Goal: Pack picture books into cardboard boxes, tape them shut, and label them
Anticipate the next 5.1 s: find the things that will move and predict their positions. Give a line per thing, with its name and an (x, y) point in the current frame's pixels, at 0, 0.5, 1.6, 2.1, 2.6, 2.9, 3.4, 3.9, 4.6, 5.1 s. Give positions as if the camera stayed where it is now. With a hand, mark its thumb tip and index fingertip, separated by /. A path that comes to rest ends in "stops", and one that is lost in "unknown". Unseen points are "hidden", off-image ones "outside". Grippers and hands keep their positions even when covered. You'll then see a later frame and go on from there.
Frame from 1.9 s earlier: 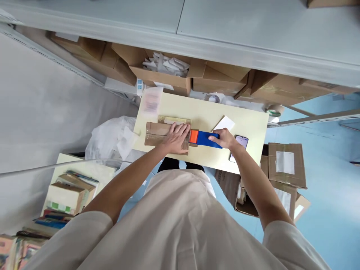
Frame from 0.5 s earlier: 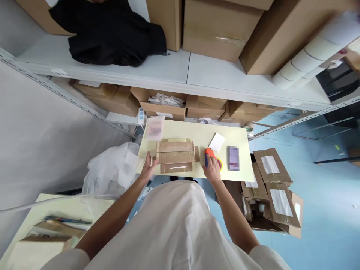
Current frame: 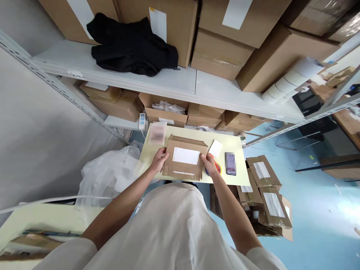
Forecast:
plastic-wrapped pink picture book: (157, 133) (157, 133) (157, 133) (157, 133) (157, 133) (157, 133) (157, 133) (158, 132) (158, 114) (188, 154)
left hand: (168, 153)/(168, 147) (171, 161)/(166, 153) (165, 147)/(162, 140) (182, 161)/(182, 160) (169, 173)/(164, 148) (177, 166)/(169, 144) (172, 157)/(167, 144) (157, 139)/(151, 135) (146, 129)/(147, 124) (177, 153)/(182, 151)
right hand: (201, 156)/(200, 153) (199, 163)/(201, 157) (209, 161)/(210, 154) (195, 168)/(196, 162) (194, 174)/(202, 158) (198, 168)/(204, 155) (199, 166)/(204, 157) unknown

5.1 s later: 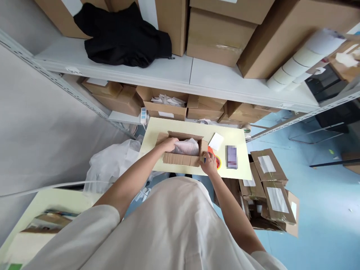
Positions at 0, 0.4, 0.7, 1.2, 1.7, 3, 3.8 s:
blue and orange tape dispenser: (213, 157) (213, 157) (213, 157) (213, 157) (213, 157) (210, 155) (189, 147)
left hand: (174, 147)/(180, 145) (175, 149)/(175, 140) (165, 146)/(162, 139) (169, 166)/(172, 144) (163, 152)/(171, 144) (174, 155)/(178, 142) (173, 145)/(174, 140)
right hand: (201, 161)/(203, 153) (203, 157)/(211, 148) (206, 150)/(207, 145) (193, 157)/(194, 148) (199, 168)/(195, 153) (206, 162)/(206, 159) (196, 141)/(203, 149)

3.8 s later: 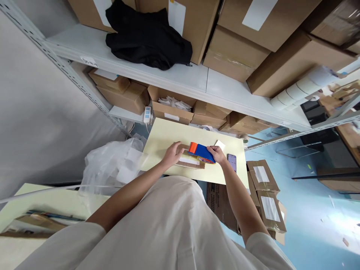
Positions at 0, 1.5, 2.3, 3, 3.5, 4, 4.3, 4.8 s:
small cardboard box: (189, 158) hidden (189, 156) (181, 151) (183, 149) (181, 151) (182, 151) (184, 150)
blue and orange tape dispenser: (202, 152) (207, 156) (221, 158) (220, 158) (214, 157) (214, 162) stops
right hand: (207, 147)/(211, 154) (211, 151)/(217, 159) (223, 155)/(227, 162) (218, 155)/(222, 161) (212, 159)/(213, 163) (203, 169)/(208, 157) (192, 163)/(195, 152) (198, 153)/(197, 153)

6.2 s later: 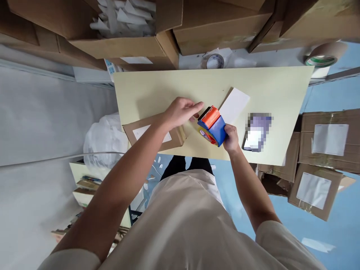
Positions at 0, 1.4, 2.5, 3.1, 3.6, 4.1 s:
small cardboard box: (155, 134) (152, 142) (154, 122) (155, 126) (149, 133) (148, 134)
blue and orange tape dispenser: (211, 126) (189, 160) (186, 114) (190, 162) (193, 128) (193, 160)
left hand: (202, 105)/(198, 109) (171, 135)/(179, 116) (171, 124)/(166, 94) (173, 121)/(165, 91) (165, 137)/(149, 104) (170, 139)/(165, 107)
right hand: (225, 124)/(224, 134) (196, 151)/(189, 154) (195, 105)/(197, 104) (195, 169)/(198, 147) (199, 131)/(200, 115) (197, 166)/(199, 145)

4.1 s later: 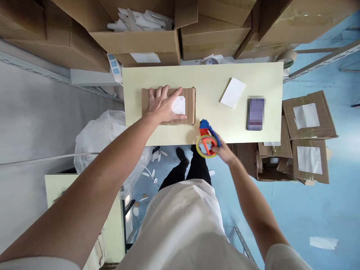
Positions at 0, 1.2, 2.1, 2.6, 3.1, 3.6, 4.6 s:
small cardboard box: (169, 106) (177, 108) (165, 99) (164, 101) (165, 105) (173, 113) (173, 112)
blue and orange tape dispenser: (207, 140) (202, 150) (202, 109) (183, 142) (218, 142) hidden outside
left hand: (185, 119)/(180, 88) (186, 117)/(182, 83) (185, 113)/(180, 80) (188, 112)/(178, 79) (167, 116)/(157, 95) (168, 124)/(154, 112) (153, 126)/(150, 120)
right hand: (211, 147)/(209, 129) (206, 159)/(207, 140) (206, 114)/(204, 99) (187, 146)/(183, 129) (239, 148)/(228, 130) unknown

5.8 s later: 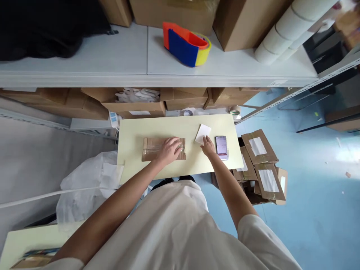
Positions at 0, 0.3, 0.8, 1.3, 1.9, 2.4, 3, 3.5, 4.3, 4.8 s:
white shipping label: (203, 134) (202, 136) (205, 134) (202, 117) (193, 124) (191, 121) (162, 162) (144, 184) (128, 180) (152, 162)
left hand: (181, 148)/(183, 144) (196, 137)/(195, 135) (203, 149)/(204, 145) (204, 119)/(204, 111) (201, 122)/(199, 125) (189, 111)/(188, 114) (159, 171)/(162, 164) (141, 197)/(147, 190) (138, 194)/(142, 197) (123, 160)/(122, 162)
right hand: (202, 146)/(202, 137) (203, 147)/(200, 139) (203, 149)/(201, 152) (203, 128)/(204, 134) (201, 132)/(199, 130) (202, 127)/(206, 117) (165, 172)/(161, 164) (151, 192)/(147, 187) (144, 191)/(147, 189) (171, 166)/(175, 167)

